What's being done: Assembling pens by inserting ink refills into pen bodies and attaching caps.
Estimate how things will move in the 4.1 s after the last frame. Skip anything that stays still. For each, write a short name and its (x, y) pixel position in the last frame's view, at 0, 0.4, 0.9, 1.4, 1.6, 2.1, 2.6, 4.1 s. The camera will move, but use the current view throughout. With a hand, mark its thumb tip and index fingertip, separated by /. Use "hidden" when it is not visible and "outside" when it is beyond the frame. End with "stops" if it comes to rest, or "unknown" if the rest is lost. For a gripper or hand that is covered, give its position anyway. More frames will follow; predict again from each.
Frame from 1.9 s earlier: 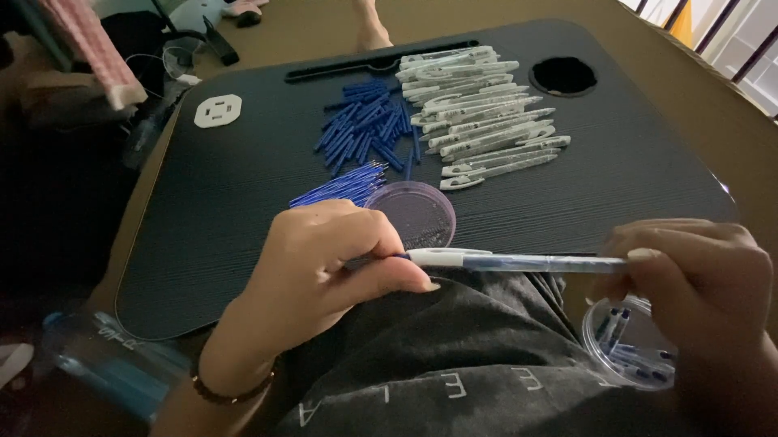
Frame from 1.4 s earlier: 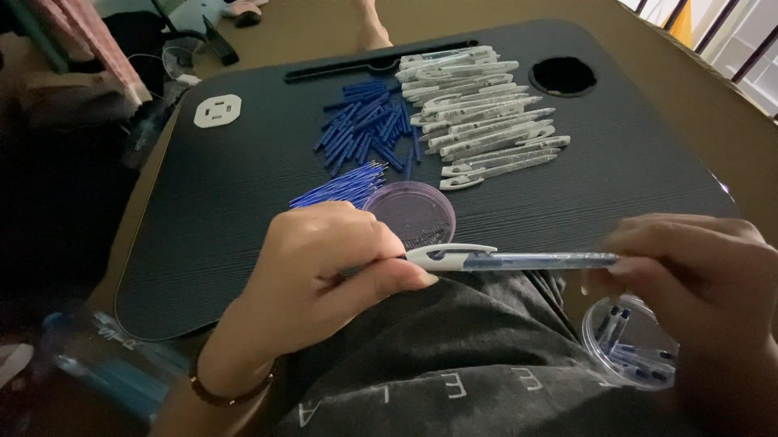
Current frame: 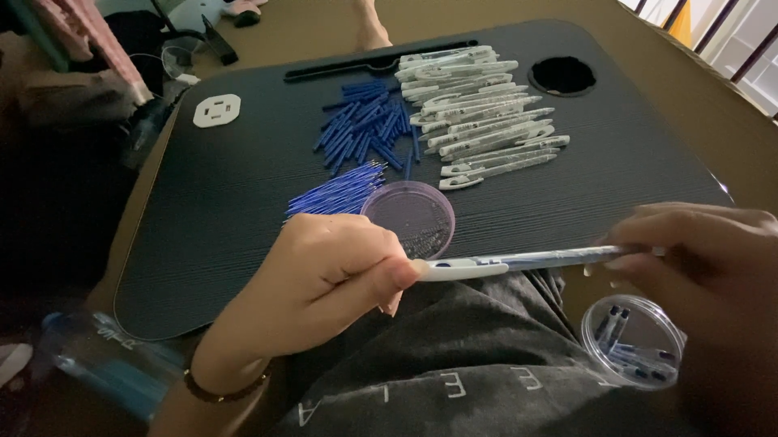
white and clear pen barrel: (523, 260) (521, 265) (525, 267) (526, 270) (526, 271) (524, 268) (542, 231) (537, 259)
blue pen plunger cap: (405, 272) (402, 273) (408, 276) (414, 276) (417, 266) (424, 244) (430, 221) (420, 260)
blue ink refill: (557, 257) (557, 262) (559, 265) (560, 268) (560, 268) (558, 264) (572, 235) (569, 259)
left hand: (413, 270)/(396, 306) (422, 288)/(403, 303) (430, 308)/(410, 297) (425, 294)/(412, 303) (422, 293)/(406, 309) (420, 291)/(399, 315) (430, 262)/(433, 216) (421, 277)/(415, 263)
right hand: (617, 266)/(617, 252) (608, 259)/(607, 271) (613, 245)/(619, 308) (616, 278)/(611, 284) (599, 277)/(610, 279) (609, 280)/(613, 264) (634, 239)/(631, 264) (611, 248)/(623, 284)

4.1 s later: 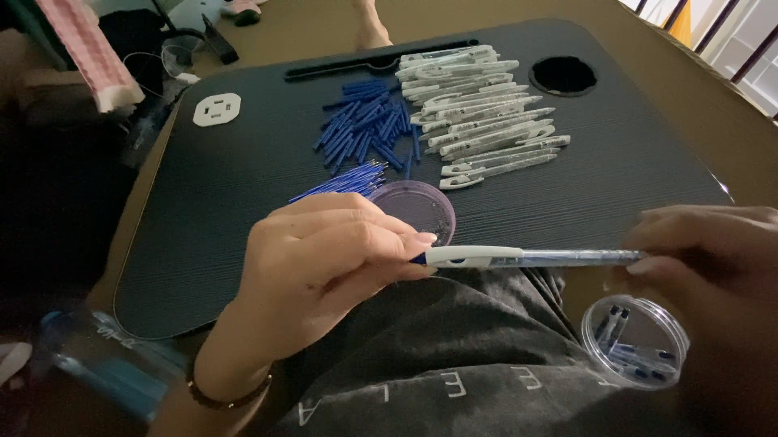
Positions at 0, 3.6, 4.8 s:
white and clear pen barrel: (537, 257) (550, 265) (536, 282)
blue pen plunger cap: (421, 259) (417, 246) (427, 276)
blue ink refill: (569, 257) (586, 272) (560, 283)
left hand: (421, 276)/(415, 261) (429, 272)/(438, 231) (446, 291)/(411, 293)
right hand: (611, 247)/(623, 283) (653, 274)/(687, 260) (615, 303)/(614, 268)

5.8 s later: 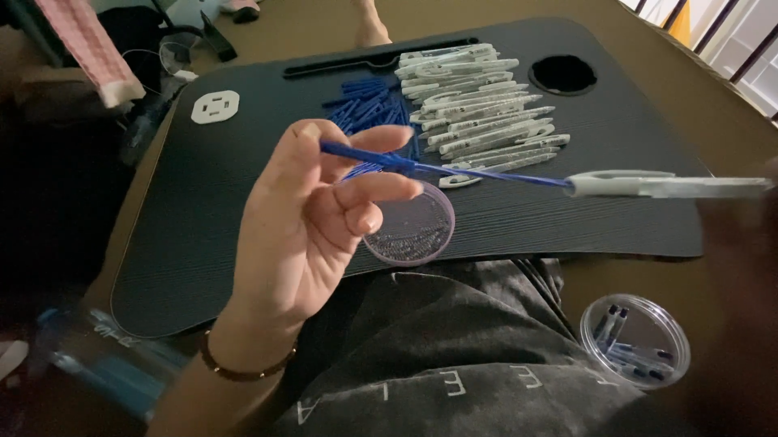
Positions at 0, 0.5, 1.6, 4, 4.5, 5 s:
white and clear pen barrel: (671, 186) (630, 197) (650, 174) (658, 173) (605, 296) hidden
blue pen plunger cap: (367, 157) (328, 188) (259, 173) (245, 168) (383, 222) (423, 273)
blue ink refill: (511, 177) (466, 194) (452, 168) (436, 164) (498, 247) (507, 244)
left hand: (302, 140)/(338, 147) (353, 174)/(386, 194) (278, 143)/(332, 158) (262, 138)/(313, 148) (418, 210)/(454, 225) (487, 281)/(510, 244)
right hand: (701, 210)/(719, 182) (676, 205)/(698, 190) (764, 195)/(744, 181) (774, 199)/(766, 186) (549, 298)/(545, 264) (558, 284)/(550, 281)

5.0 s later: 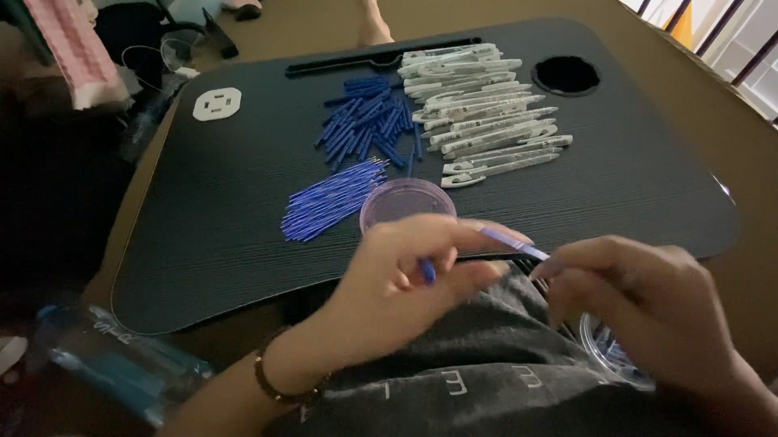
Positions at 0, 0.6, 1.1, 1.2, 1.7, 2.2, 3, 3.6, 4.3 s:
blue pen plunger cap: (427, 269) (439, 308) (457, 340) (460, 342) (454, 338) (453, 337) (387, 237) (402, 245) (406, 246)
blue ink refill: (511, 242) (498, 279) (516, 328) (516, 330) (514, 330) (516, 328) (520, 262) (523, 270) (527, 275)
left hand: (491, 278)/(515, 241) (481, 301)/(456, 332) (494, 343)/(452, 369) (495, 346)/(460, 370) (492, 343)/(447, 366) (494, 340)/(449, 368) (359, 208)/(478, 156) (384, 213)/(484, 141) (380, 203)/(495, 147)
right hand: (562, 283)/(554, 280) (571, 299)/(592, 287) (551, 339)/(561, 316) (542, 347)/(551, 322) (545, 340)/(558, 316) (547, 338)/(560, 317) (597, 286)/(610, 271) (591, 291)/(608, 275) (589, 292)/(607, 275)

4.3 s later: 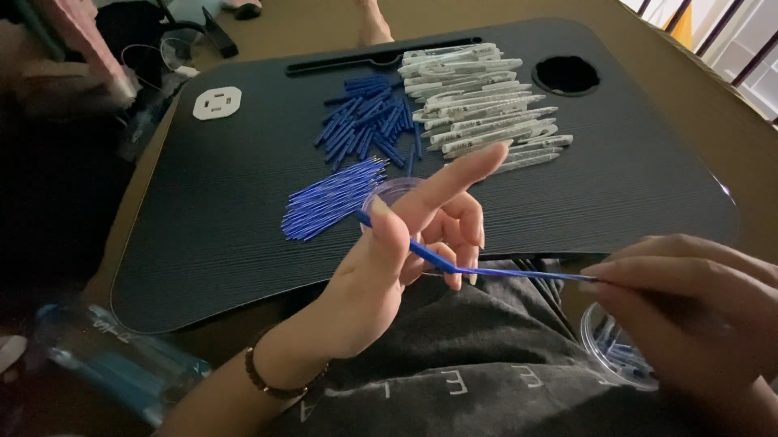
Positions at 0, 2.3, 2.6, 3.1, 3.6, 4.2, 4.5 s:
white and clear pen barrel: hidden (664, 221) (601, 219) (515, 266) (528, 256) (533, 270) (541, 289)
blue pen plunger cap: (408, 244) (322, 207) (308, 198) (389, 240) (427, 225) (443, 257) (453, 281)
blue ink refill: (528, 274) (471, 212) (441, 205) (503, 263) (522, 255) (557, 274) (571, 290)
left hand: (383, 201)/(496, 147) (329, 189)/(422, 210) (308, 175)/(417, 171) (440, 238)/(491, 188) (397, 226)/(404, 203) (449, 264)/(438, 273) (462, 291)/(441, 288)
right hand: (590, 291)/(607, 275) (727, 215)/(736, 181) (654, 258)/(647, 250) (549, 288)/(536, 261) (553, 289)/(547, 265) (619, 284)/(591, 268) (626, 285)/(595, 292)

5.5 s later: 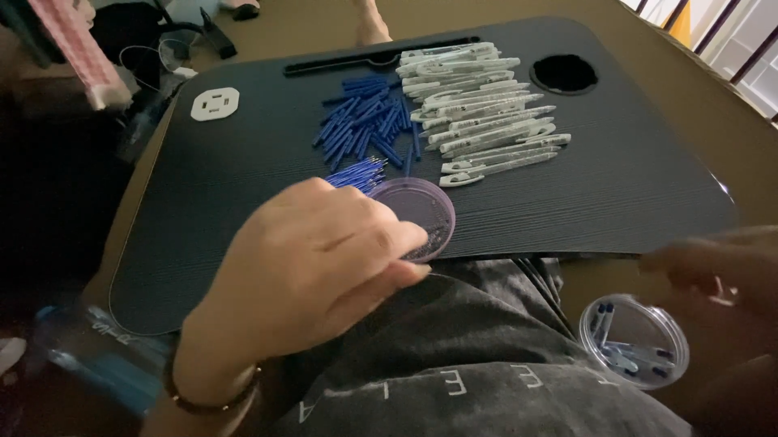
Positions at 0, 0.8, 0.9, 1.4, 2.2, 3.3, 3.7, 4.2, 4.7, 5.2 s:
white and clear pen barrel: (498, 168) (497, 173) (503, 181) (528, 209) (539, 162) (550, 150) (539, 151) (512, 197) stops
left hand: (421, 268)/(418, 245) (322, 196)/(325, 194) (314, 185)/(324, 177) (188, 364)/(167, 334) (49, 242)/(61, 225) (413, 237)/(406, 228) (400, 212)/(407, 203) (397, 216)/(395, 207) (401, 217)/(400, 205) (398, 215)/(401, 209)
right hand: (647, 337)/(637, 283) (508, 228)/(506, 167) (518, 222)/(511, 175) (554, 211)/(544, 200) (548, 185)/(539, 162) (546, 189)/(531, 165) (544, 193)/(546, 177) (530, 208)/(534, 203) (529, 210)/(527, 202) (530, 206)/(530, 196)

